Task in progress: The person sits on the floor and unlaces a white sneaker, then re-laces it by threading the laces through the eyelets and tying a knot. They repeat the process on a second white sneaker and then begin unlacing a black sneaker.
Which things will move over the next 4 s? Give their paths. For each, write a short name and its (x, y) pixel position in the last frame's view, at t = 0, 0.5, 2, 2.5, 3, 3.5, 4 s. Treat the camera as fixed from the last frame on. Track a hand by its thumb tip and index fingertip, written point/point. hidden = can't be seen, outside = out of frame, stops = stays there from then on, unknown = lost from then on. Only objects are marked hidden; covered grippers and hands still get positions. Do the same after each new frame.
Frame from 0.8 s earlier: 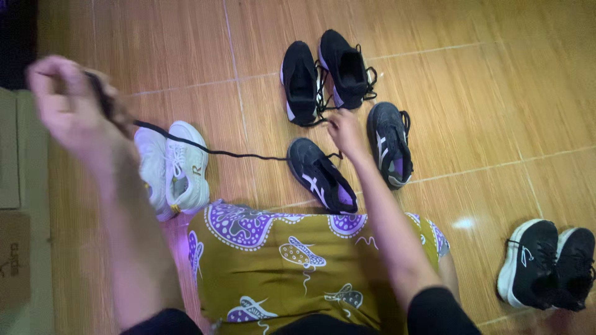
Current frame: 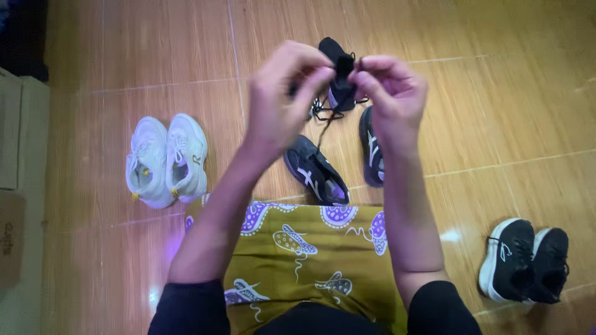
black sneaker with white stripes: (317, 170) (317, 170) (314, 167) (323, 196) (323, 196) (327, 170) (328, 167)
black shoelace: (329, 119) (329, 117) hidden hidden hidden (321, 169) (322, 180)
left hand: (324, 73)/(322, 70) (344, 70)/(342, 66) (342, 193)/(334, 177) (317, 71)/(311, 71) unknown
right hand: (362, 76)/(363, 63) (340, 81)/(344, 71) unknown

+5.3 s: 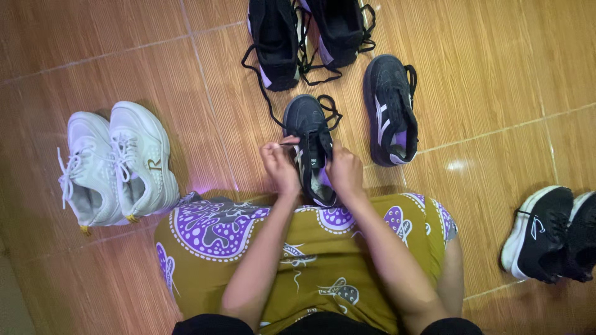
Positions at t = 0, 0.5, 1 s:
black shoelace: (303, 140) (250, 181) (295, 179)
left hand: (272, 142)/(278, 142) (66, 262)/(88, 281) (172, 206)/(162, 197)

